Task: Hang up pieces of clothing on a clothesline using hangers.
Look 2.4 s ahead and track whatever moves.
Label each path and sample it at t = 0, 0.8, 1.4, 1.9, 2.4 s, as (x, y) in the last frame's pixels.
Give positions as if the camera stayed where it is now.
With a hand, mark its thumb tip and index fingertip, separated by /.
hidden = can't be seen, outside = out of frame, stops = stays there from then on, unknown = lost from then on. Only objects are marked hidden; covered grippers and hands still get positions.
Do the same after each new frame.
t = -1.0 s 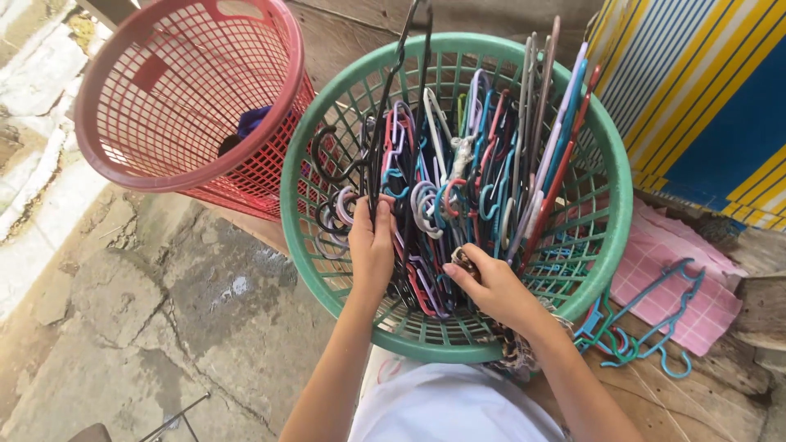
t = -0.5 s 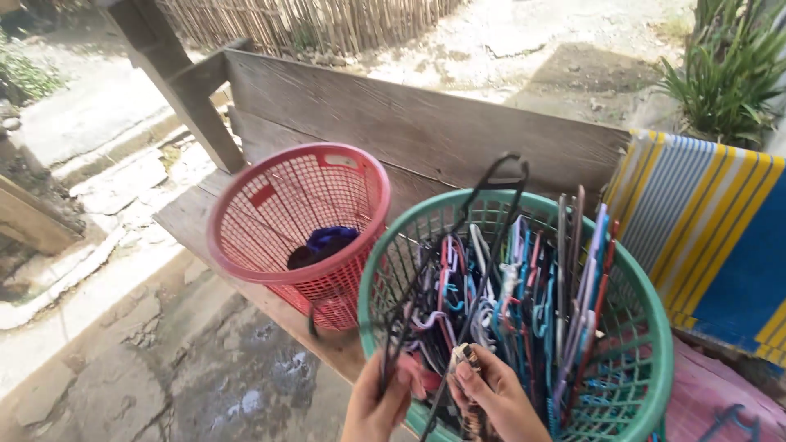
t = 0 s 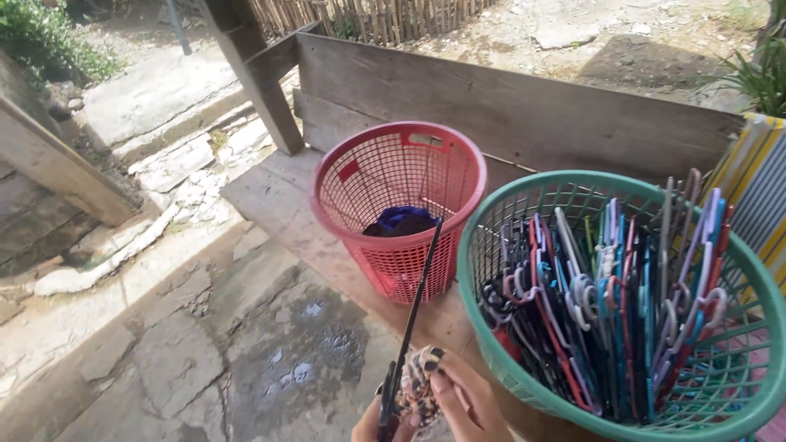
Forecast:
black plastic hanger: (441, 306) (292, 356) (303, 374) (312, 361) (400, 394)
leopard print garment: (420, 390) (379, 388) (396, 388) (396, 375) (397, 387)
right hand: (441, 382)/(436, 363) (473, 350)/(461, 347) (435, 363)/(405, 329) (434, 368)/(404, 330) (426, 376)/(414, 339)

